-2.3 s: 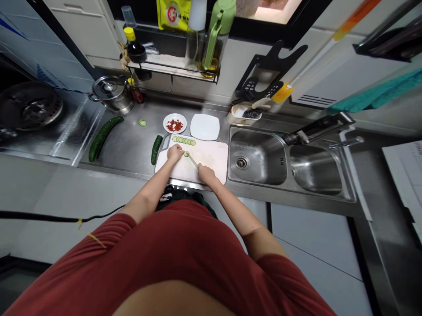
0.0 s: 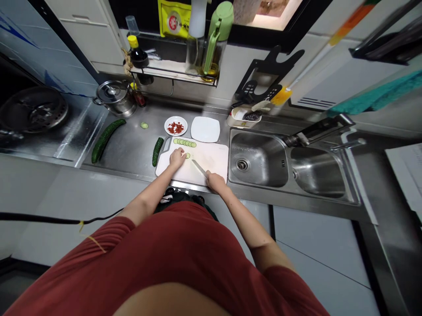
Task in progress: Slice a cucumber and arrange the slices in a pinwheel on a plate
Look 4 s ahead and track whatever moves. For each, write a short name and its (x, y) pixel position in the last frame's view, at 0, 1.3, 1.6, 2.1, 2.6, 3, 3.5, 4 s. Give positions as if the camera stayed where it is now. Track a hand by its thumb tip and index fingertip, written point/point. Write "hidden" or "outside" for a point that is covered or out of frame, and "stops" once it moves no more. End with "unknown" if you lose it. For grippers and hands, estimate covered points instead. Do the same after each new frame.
kitchen knife: (202, 170) (214, 166) (214, 167) (214, 166) (213, 166) (214, 166) (213, 166) (209, 166)
round cucumber slice: (188, 155) (176, 147) stops
round cucumber slice: (193, 145) (193, 145) (193, 145) (193, 145) (193, 145) (194, 144) (189, 151) (188, 158)
left hand: (185, 155)/(184, 152) (173, 147)/(173, 146) (172, 146)/(173, 146) (178, 145)/(179, 143) (192, 146)/(194, 142) (191, 146)/(195, 143) (188, 152)/(187, 151) (185, 157)/(185, 155)
right hand: (209, 178)/(208, 176) (216, 174)/(218, 172) (216, 174)/(218, 172) (216, 174)/(217, 172) (216, 174)/(217, 172) (216, 174)/(217, 172) (216, 174)/(217, 171) (213, 175)/(213, 172)

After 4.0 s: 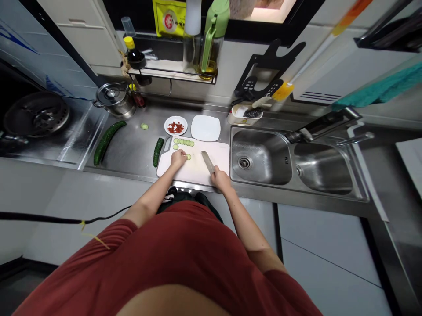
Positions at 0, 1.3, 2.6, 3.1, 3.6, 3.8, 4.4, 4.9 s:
kitchen knife: (210, 165) (197, 167) (195, 165) (196, 166) (196, 166) (196, 165) (196, 164) (199, 169)
right hand: (214, 174)/(214, 171) (204, 177)/(200, 173) (203, 174)/(199, 171) (204, 175)/(200, 171) (204, 176)/(200, 172) (203, 174)/(199, 170) (203, 170)/(200, 168) (207, 179)/(204, 175)

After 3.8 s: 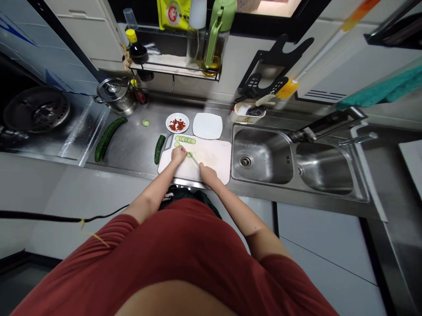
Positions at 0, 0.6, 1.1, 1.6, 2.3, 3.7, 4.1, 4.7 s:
kitchen knife: (197, 163) (198, 162) (201, 167) (204, 168) (214, 161) stops
round cucumber slice: (189, 154) (189, 155) (190, 154) (190, 154) (190, 154) (177, 146) stops
left hand: (186, 153)/(185, 152) (186, 153)/(185, 152) (188, 155)/(188, 151) (188, 156)/(189, 152) (189, 155)/(189, 154) (175, 147)/(176, 146) (182, 144)/(183, 143) (192, 143)/(194, 139)
right hand: (204, 172)/(201, 168) (205, 169)/(201, 167) (209, 177)/(205, 173) (211, 178)/(210, 174) (215, 169)/(216, 166) stops

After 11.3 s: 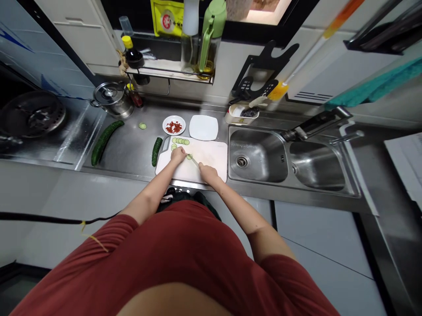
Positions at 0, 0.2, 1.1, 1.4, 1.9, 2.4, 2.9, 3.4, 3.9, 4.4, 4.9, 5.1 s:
kitchen knife: (196, 163) (197, 165) (204, 169) (215, 162) (211, 161) stops
round cucumber slice: (189, 156) (189, 156) (189, 157) (189, 157) (190, 156) (190, 157) (177, 153) (174, 152) stops
left hand: (187, 154)/(184, 154) (186, 154)/(184, 154) (187, 154)/(185, 154) (186, 154)/(185, 154) (188, 157)/(188, 154) (188, 157)/(188, 156) (177, 153)/(175, 153) (172, 153)/(171, 153) (171, 153)/(171, 152) (182, 148)/(182, 145) (186, 144)/(188, 142) (186, 144)/(188, 141)
right hand: (204, 170)/(201, 168) (206, 171)/(202, 168) (210, 177)/(209, 173) (217, 170)/(217, 167) (214, 169)/(215, 167) stops

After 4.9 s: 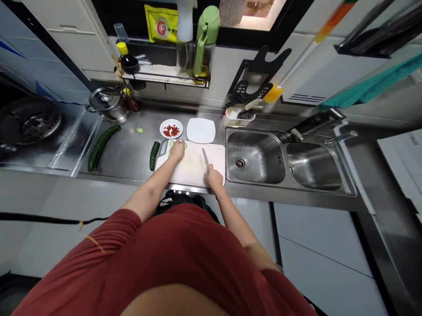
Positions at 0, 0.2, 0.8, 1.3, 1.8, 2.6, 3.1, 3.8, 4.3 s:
kitchen knife: (206, 162) (207, 162) (206, 163) (207, 162) (207, 163) (196, 172) (196, 171) stops
round cucumber slice: (185, 146) (185, 146) (186, 148) (187, 158) stops
left hand: (184, 148)/(185, 145) (184, 148)/(185, 145) (186, 149)/(185, 148) (188, 160)/(184, 160) (188, 160)/(185, 163) (185, 162)/(185, 158) stops
right hand: (209, 173)/(209, 169) (209, 173)/(210, 169) (209, 173)/(209, 169) (208, 173)/(209, 169) (209, 173)/(210, 169) (202, 181)/(202, 177) (203, 182)/(201, 178) (202, 181)/(199, 177) (201, 178)/(198, 174)

